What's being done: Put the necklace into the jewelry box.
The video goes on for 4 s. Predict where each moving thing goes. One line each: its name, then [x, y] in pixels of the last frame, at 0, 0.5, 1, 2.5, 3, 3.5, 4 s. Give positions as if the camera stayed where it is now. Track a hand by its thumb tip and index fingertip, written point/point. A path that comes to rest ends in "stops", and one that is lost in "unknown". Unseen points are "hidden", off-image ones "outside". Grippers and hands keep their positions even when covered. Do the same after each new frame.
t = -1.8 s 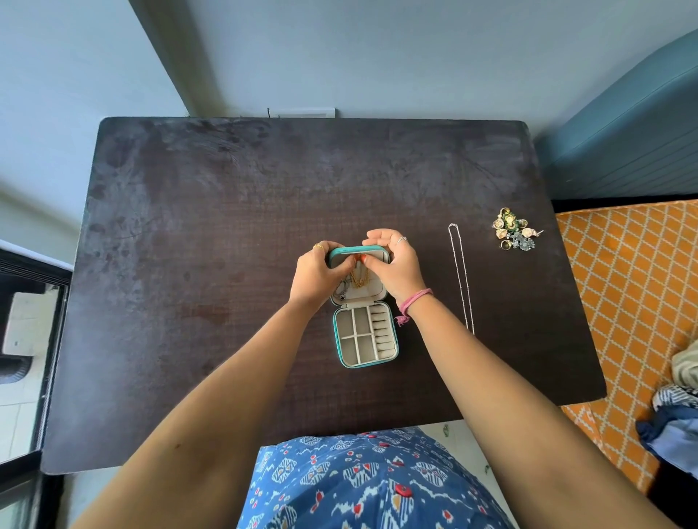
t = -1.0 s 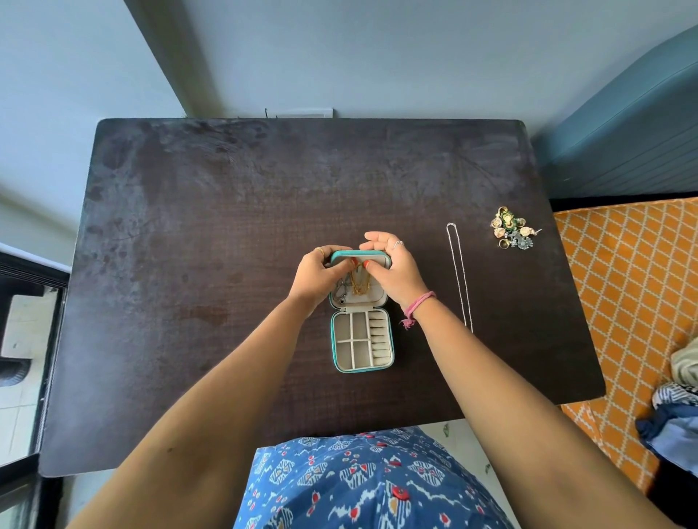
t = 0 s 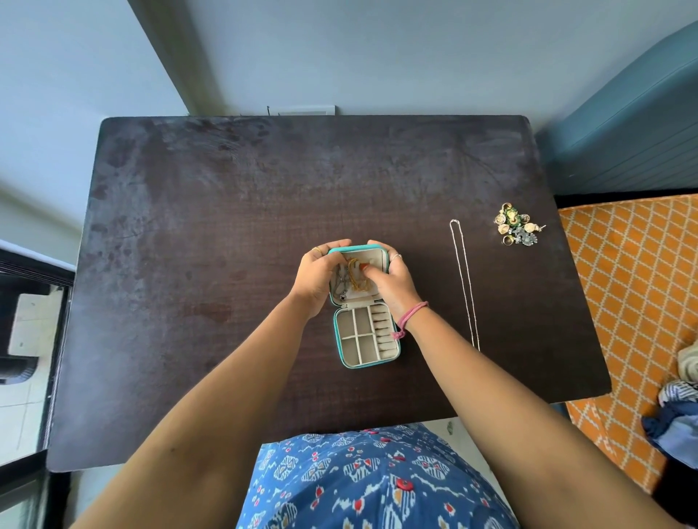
silver pendant necklace: [467, 288] [467, 288] [467, 288] [470, 301] [482, 309] [556, 243] [670, 194]
left hand: [343, 264]/[352, 248] [346, 260]/[347, 242] [336, 274]/[335, 258] [406, 224]/[416, 215] [415, 226]/[422, 218] [485, 190]/[509, 181] outside/[693, 25]
right hand: [363, 269]/[367, 246] [366, 266]/[373, 239] [380, 274]/[390, 250] [460, 219]/[456, 218] [481, 223]/[478, 225] [565, 174]/[562, 174] outside

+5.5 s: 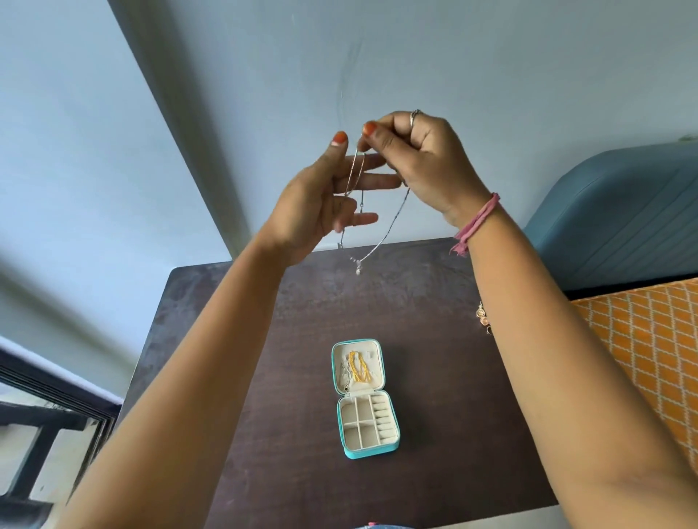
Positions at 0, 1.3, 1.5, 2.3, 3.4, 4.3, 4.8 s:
silver pendant necklace: [365, 213] [358, 227] [359, 232] [342, 202] [370, 245] [369, 236] [366, 235]
left hand: [343, 139]/[387, 167] [351, 163]/[386, 229] [342, 158]/[397, 228] [331, 152]/[356, 150] [386, 183]/[372, 233] [320, 170]/[400, 229] [335, 176]/[383, 233]
right hand: [373, 130]/[367, 150] [372, 180]/[374, 203] [371, 190]/[373, 204] [355, 241]/[350, 238] [370, 217]/[370, 225] [399, 209]/[358, 205] [370, 227]/[359, 205]

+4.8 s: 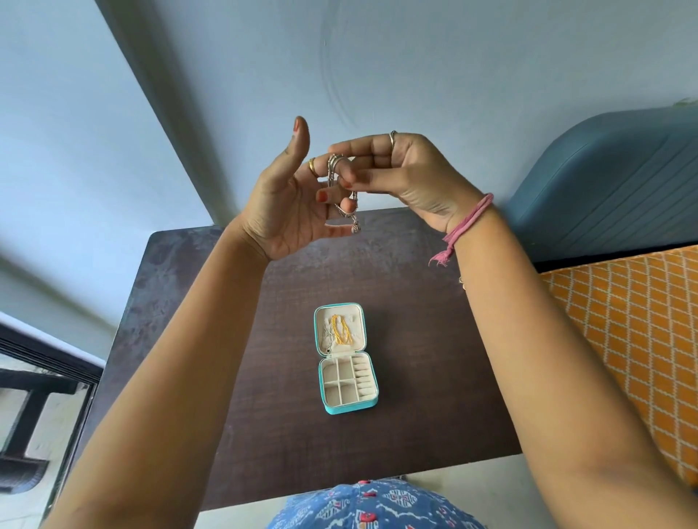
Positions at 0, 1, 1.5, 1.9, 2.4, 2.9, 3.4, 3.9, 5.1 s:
silver pendant necklace: [340, 189] [348, 190] [351, 193] [347, 186] [355, 233] [356, 280] [356, 326] stops
left hand: [306, 122]/[357, 186] [350, 210]/[348, 194] [360, 240]/[359, 203] [353, 234]/[353, 199] [318, 271]/[314, 254] [319, 322]/[316, 326] [321, 335]/[324, 329] stops
right hand: [345, 181]/[335, 158] [348, 173]/[341, 166] [345, 166]/[338, 159] [344, 158]/[336, 151] [356, 216]/[346, 209] [358, 265]/[348, 264] [357, 314]/[351, 314] [351, 316]/[346, 311] [352, 306]/[351, 308]

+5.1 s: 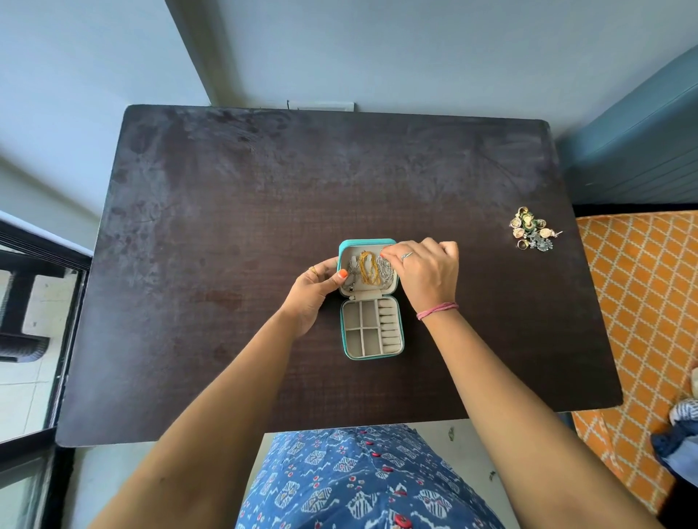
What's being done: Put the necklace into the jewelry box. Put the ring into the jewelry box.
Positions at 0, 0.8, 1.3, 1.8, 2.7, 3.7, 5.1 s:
pile of rings and earrings: [532, 230] [532, 230] [532, 230] [532, 230] [532, 230] [530, 230] [476, 325]
left hand: [345, 274]/[352, 262] [347, 275]/[353, 265] [344, 275]/[345, 262] [338, 294]/[334, 276] [328, 256]/[328, 244] [515, 230]/[500, 208] [461, 323]/[470, 297]
right hand: [391, 247]/[390, 249] [388, 256]/[389, 235] [392, 255]/[397, 242] [391, 293]/[399, 274] [421, 285]/[415, 272] [543, 227]/[547, 213] [473, 331]/[478, 305]

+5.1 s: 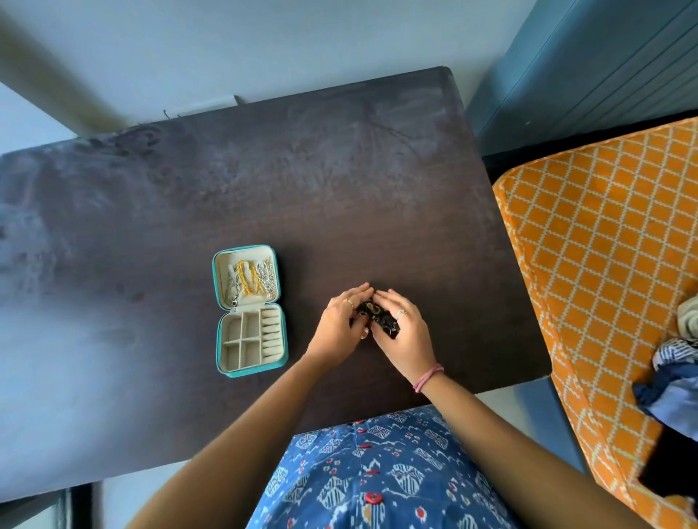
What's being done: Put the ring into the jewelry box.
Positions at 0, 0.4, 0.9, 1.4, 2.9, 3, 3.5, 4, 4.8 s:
gold ring: hidden [384, 335] [384, 335] [383, 348] [312, 283] [307, 270] [310, 252] stops
gold ring: hidden hidden hidden hidden hidden hidden [366, 296] [366, 296] [381, 286]
left hand: [360, 318]/[370, 287] [344, 323]/[350, 301] [342, 353]/[347, 335] [354, 360]/[358, 337] [311, 284]/[310, 286] [304, 269]/[302, 274] [307, 254]/[303, 252] [360, 329]/[349, 318] [366, 312]/[361, 298]
right hand: [374, 323]/[376, 295] [407, 327]/[400, 318] [388, 364]/[381, 347] [389, 361]/[385, 350] [396, 315]/[391, 308] [403, 310]/[398, 303] [409, 290]/[401, 285] [366, 282]/[364, 286] [382, 276]/[384, 278]

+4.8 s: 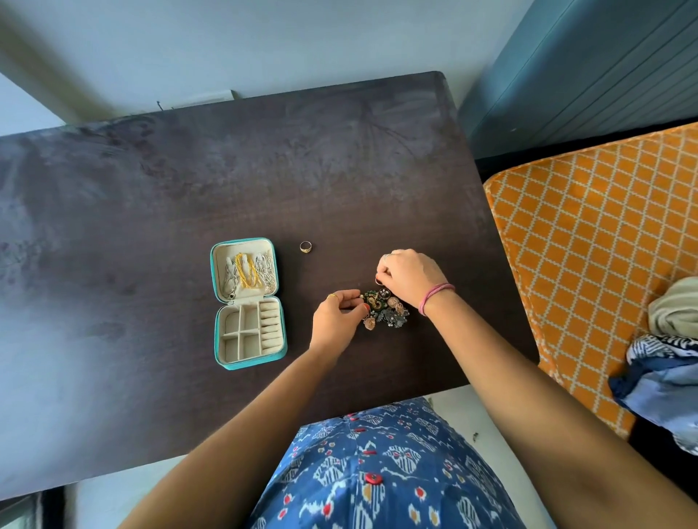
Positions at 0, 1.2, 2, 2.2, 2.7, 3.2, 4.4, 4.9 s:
gold ring: [378, 280] [331, 268] [306, 267] stops
gold ring: hidden hidden hidden hidden hidden [359, 310] [346, 320] [325, 291]
left hand: [364, 306]/[358, 292] [348, 347]/[353, 343] [353, 346]/[355, 324] [356, 343]/[352, 306] [362, 343]/[357, 312] [361, 339]/[354, 307] [339, 327]/[343, 322] [341, 349]/[346, 338]
right hand: [379, 270]/[381, 272] [338, 265]/[333, 269] [358, 264]/[348, 265] [380, 309]/[373, 304] [373, 301]/[368, 290] [362, 300]/[362, 292] [358, 322]/[348, 311] [332, 287]/[328, 289]

